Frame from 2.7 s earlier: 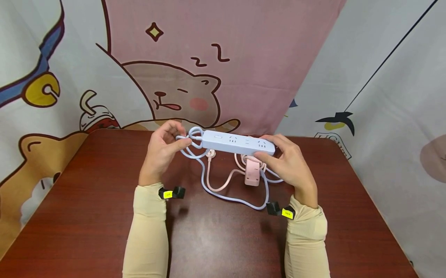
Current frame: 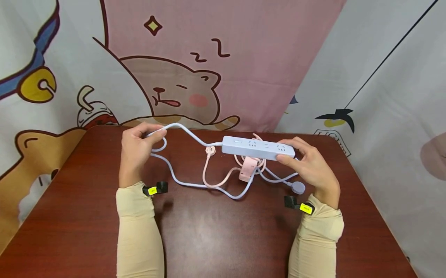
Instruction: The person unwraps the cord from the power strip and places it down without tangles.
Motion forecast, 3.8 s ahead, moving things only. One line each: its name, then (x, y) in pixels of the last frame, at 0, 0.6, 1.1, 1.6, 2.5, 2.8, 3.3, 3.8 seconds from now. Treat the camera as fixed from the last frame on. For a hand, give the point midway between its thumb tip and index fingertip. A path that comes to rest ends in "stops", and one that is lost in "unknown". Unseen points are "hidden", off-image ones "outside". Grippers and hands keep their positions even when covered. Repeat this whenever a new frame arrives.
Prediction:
light blue power strip with cord: (258, 149) (257, 170) (259, 204) (261, 207) (257, 218) stops
left hand: (169, 129) (169, 151) (173, 194) (181, 214) (199, 195) (238, 168) (249, 171) (250, 174)
right hand: (282, 151) (281, 173) (283, 205) (284, 206) (289, 186) (278, 150) (267, 141) (265, 144)

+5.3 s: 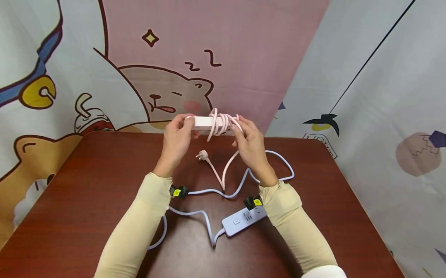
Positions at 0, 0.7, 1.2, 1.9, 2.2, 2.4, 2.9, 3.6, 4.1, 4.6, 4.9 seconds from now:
pink power strip with cord: (213, 123) (203, 95) (205, 124) (207, 135) (208, 136) (208, 135) (204, 132) (196, 125) (196, 124) (198, 128) (201, 130)
left hand: (199, 118) (188, 102) (190, 115) (192, 125) (193, 125) (192, 125) (187, 122) (177, 117) (178, 118) (182, 120) (184, 121)
right hand: (237, 122) (232, 91) (240, 123) (249, 129) (255, 126) (253, 126) (253, 129) (240, 146) (249, 148) (266, 127) (275, 122)

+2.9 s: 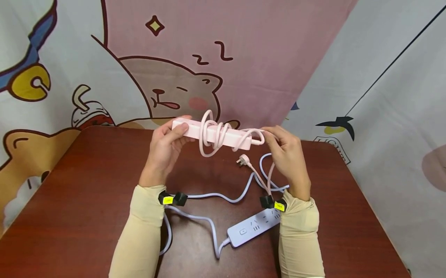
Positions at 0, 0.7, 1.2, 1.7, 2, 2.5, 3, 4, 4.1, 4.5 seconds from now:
pink power strip with cord: (212, 134) (203, 125) (203, 125) (206, 129) (208, 132) (204, 133) (198, 128) stops
left hand: (194, 122) (183, 116) (184, 117) (188, 120) (191, 121) (185, 119) (177, 114) stops
right hand: (267, 132) (251, 150) (261, 153) (284, 131) (293, 126) (293, 127) (283, 134) (285, 141) (280, 142) (243, 145)

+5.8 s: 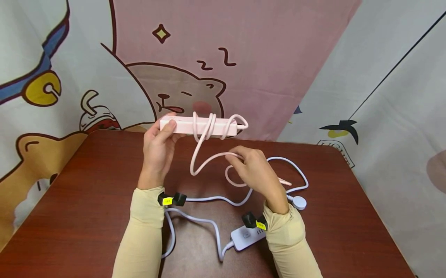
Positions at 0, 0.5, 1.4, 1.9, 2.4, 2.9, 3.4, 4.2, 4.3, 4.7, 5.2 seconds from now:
pink power strip with cord: (199, 126) (199, 126) (202, 130) (206, 136) (207, 139) (208, 142) (206, 141) (199, 133) (198, 132) (190, 124) (186, 121)
left hand: (179, 117) (181, 117) (185, 120) (191, 122) (192, 123) (193, 125) (188, 123) (178, 117) (177, 117) (169, 115) (164, 114)
right hand: (232, 155) (237, 156) (260, 137) (264, 134) (264, 132) (263, 130) (263, 131) (255, 145) (253, 147) (251, 159) (253, 171)

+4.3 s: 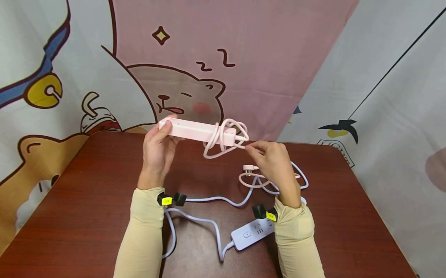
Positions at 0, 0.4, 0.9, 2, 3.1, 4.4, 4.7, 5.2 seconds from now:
pink power strip with cord: (198, 132) (190, 125) (186, 122) (189, 121) (197, 124) (198, 128) (200, 131) (202, 139)
left hand: (177, 118) (169, 116) (164, 115) (168, 115) (177, 117) (181, 118) (183, 118) (187, 121)
right hand: (252, 147) (250, 159) (253, 170) (271, 152) (237, 147) (242, 143) (248, 139) (258, 133)

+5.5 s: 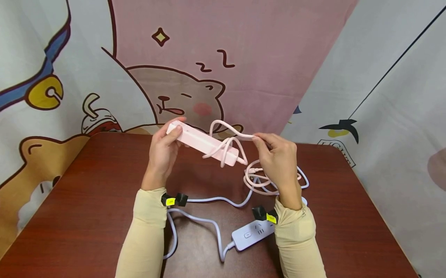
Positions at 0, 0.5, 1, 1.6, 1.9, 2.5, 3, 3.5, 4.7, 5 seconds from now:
pink power strip with cord: (203, 143) (203, 140) (199, 135) (197, 129) (196, 127) (194, 124) (195, 125) (196, 127) (195, 137) (194, 139)
left hand: (187, 122) (183, 121) (178, 118) (177, 117) stops
right hand: (259, 136) (254, 141) (250, 148) (243, 161) (241, 166) (237, 174) (236, 176) (241, 168) (266, 132) (265, 132)

